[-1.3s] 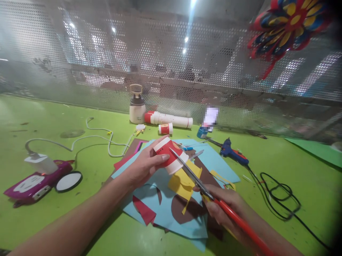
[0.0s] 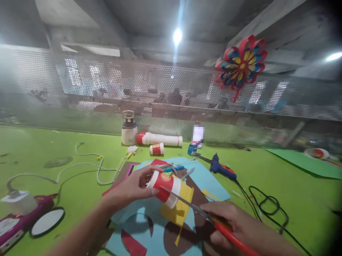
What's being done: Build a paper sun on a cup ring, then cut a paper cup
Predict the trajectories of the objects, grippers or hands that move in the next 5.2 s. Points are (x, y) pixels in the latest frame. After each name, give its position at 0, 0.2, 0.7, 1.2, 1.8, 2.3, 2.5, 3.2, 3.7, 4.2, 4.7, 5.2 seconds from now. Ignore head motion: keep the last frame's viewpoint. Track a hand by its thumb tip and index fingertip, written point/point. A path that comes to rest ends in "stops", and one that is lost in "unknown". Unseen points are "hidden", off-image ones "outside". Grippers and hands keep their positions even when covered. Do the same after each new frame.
red and white paper cup: (165, 188) (159, 178) (159, 171) (160, 170) (161, 171) (165, 176) (165, 174) (169, 177) (169, 177) (169, 181) (165, 183) (158, 183)
large scissors with red and yellow handles: (211, 220) (216, 212) (209, 213) (207, 212) (207, 210) (208, 208) (207, 209) (206, 208) (208, 208) (210, 210) (210, 216) (210, 216)
left hand: (157, 192)/(163, 173) (155, 182)/(157, 168) (159, 175)/(153, 165) (161, 177)/(158, 163) (161, 178)/(158, 163) (166, 182)/(164, 167) (167, 182)/(162, 164) (168, 189)/(167, 167) (166, 185)/(169, 170) (165, 185)/(165, 172) (163, 178)/(159, 170) (159, 171)/(159, 165)
right hand: (208, 238)/(206, 236) (213, 228)/(208, 222) (200, 221)/(197, 220) (199, 224)/(199, 210) (200, 220)/(198, 205) (203, 221)/(199, 198) (201, 224)/(198, 200) (203, 220)/(200, 196) (205, 220)/(200, 195) (209, 224)/(201, 201) (204, 227)/(203, 220) unknown

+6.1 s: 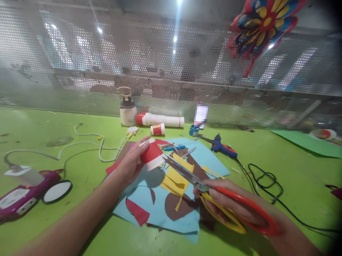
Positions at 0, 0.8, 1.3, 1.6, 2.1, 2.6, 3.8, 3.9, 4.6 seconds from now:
red and white paper cup: (152, 154) (152, 156) (149, 152) (151, 152) (157, 155) (159, 156) (162, 164) (163, 164) (159, 157)
large scissors with red and yellow handles: (208, 190) (205, 191) (205, 193) (204, 192) (203, 189) (204, 190) (214, 190) (213, 190) (220, 189)
left hand: (149, 142)/(152, 138) (151, 143)/(153, 139) (146, 140)/(150, 141) (145, 140)/(150, 140) (152, 145)/(160, 142) (153, 145)/(163, 145) (159, 157)/(163, 145) (160, 160)/(163, 147) (155, 162)/(157, 147)
right hand: (210, 194)/(202, 203) (203, 195)/(205, 209) (211, 199)/(201, 205) (210, 201)/(200, 207) (207, 195)/(197, 202) (199, 194)/(196, 203) (212, 200)/(201, 202) (213, 203)/(203, 203) (221, 209)/(215, 196)

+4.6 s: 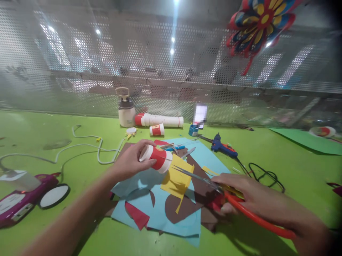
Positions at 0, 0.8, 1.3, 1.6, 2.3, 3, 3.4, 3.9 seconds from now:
red and white paper cup: (158, 159) (165, 155) (168, 157) (168, 157) (167, 167) (166, 170) (164, 170) (160, 153)
large scissors with red and yellow handles: (221, 191) (209, 188) (214, 187) (213, 187) (214, 194) (212, 192) (212, 190) (212, 189)
left hand: (155, 164)/(156, 148) (165, 162)/(161, 147) (169, 167)/(165, 149) (170, 168)/(166, 149) (164, 176)/(169, 159) (164, 175)/(168, 160) (161, 175)/(166, 159) (158, 159)/(154, 146)
right hand: (222, 211)/(216, 198) (203, 201)/(200, 181) (215, 196)/(204, 177) (224, 189)/(204, 174) (219, 199)/(201, 190) (214, 198)/(201, 194) (214, 198)/(199, 194) (211, 197)/(203, 196)

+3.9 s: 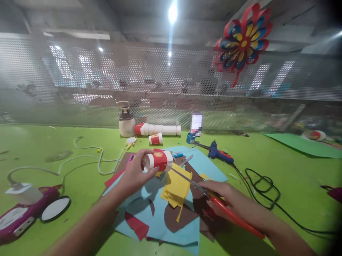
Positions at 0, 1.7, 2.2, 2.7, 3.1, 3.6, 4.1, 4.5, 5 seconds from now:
red and white paper cup: (159, 161) (170, 168) (172, 176) (172, 177) (173, 179) (168, 174) (167, 171) (168, 174) (167, 174)
large scissors with red and yellow handles: (208, 195) (219, 189) (222, 198) (222, 199) (223, 201) (213, 193) (212, 192) (211, 198) (210, 200)
left hand: (157, 166)/(154, 154) (165, 173)/(168, 157) (167, 178)/(171, 166) (166, 179)/(170, 166) (167, 181)/(173, 170) (163, 179)/(168, 165) (162, 178)/(167, 163) (162, 182)/(169, 166) (163, 182)/(168, 166)
right hand: (207, 202)/(201, 202) (228, 189)/(206, 179) (234, 199)/(213, 197) (231, 199)/(208, 193) (230, 198)/(210, 197) (214, 195)/(203, 194) (213, 195)/(200, 190) (208, 204)/(198, 195) (210, 202)/(199, 194)

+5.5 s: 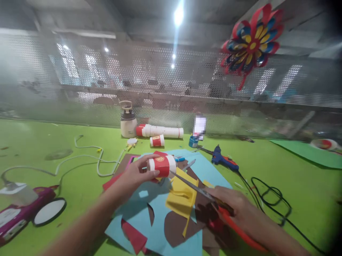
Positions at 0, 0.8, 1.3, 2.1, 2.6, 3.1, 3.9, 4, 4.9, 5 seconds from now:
red and white paper cup: (162, 166) (167, 178) (170, 186) (169, 176) (165, 168) (164, 168) (164, 164) (166, 165) stops
large scissors with red and yellow handles: (215, 202) (198, 201) (210, 194) (214, 196) (209, 206) (206, 206) (206, 204) stops
right hand: (213, 213)/(203, 203) (210, 210)/(193, 195) (207, 200)/(202, 195) (213, 201)/(201, 193) (216, 216)/(199, 200) (213, 217)/(197, 200) (217, 213)/(197, 195) (217, 211)/(198, 194) stops

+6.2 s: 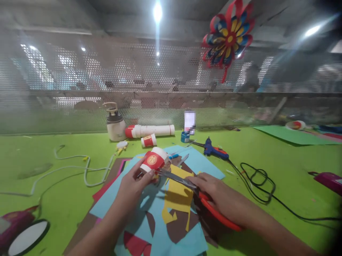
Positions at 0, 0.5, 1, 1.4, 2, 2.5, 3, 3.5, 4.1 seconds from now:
large scissors with red and yellow handles: (198, 191) (200, 192) (199, 191) (199, 190) (199, 191) (200, 192) (205, 191) stops
left hand: (154, 168)/(146, 156) (158, 171)/(148, 156) (158, 172)/(149, 158) (159, 171)/(152, 160) (158, 171)/(152, 160) (158, 171)/(152, 160) (160, 171)/(154, 158) (161, 173)/(153, 155) (153, 169)/(150, 154)

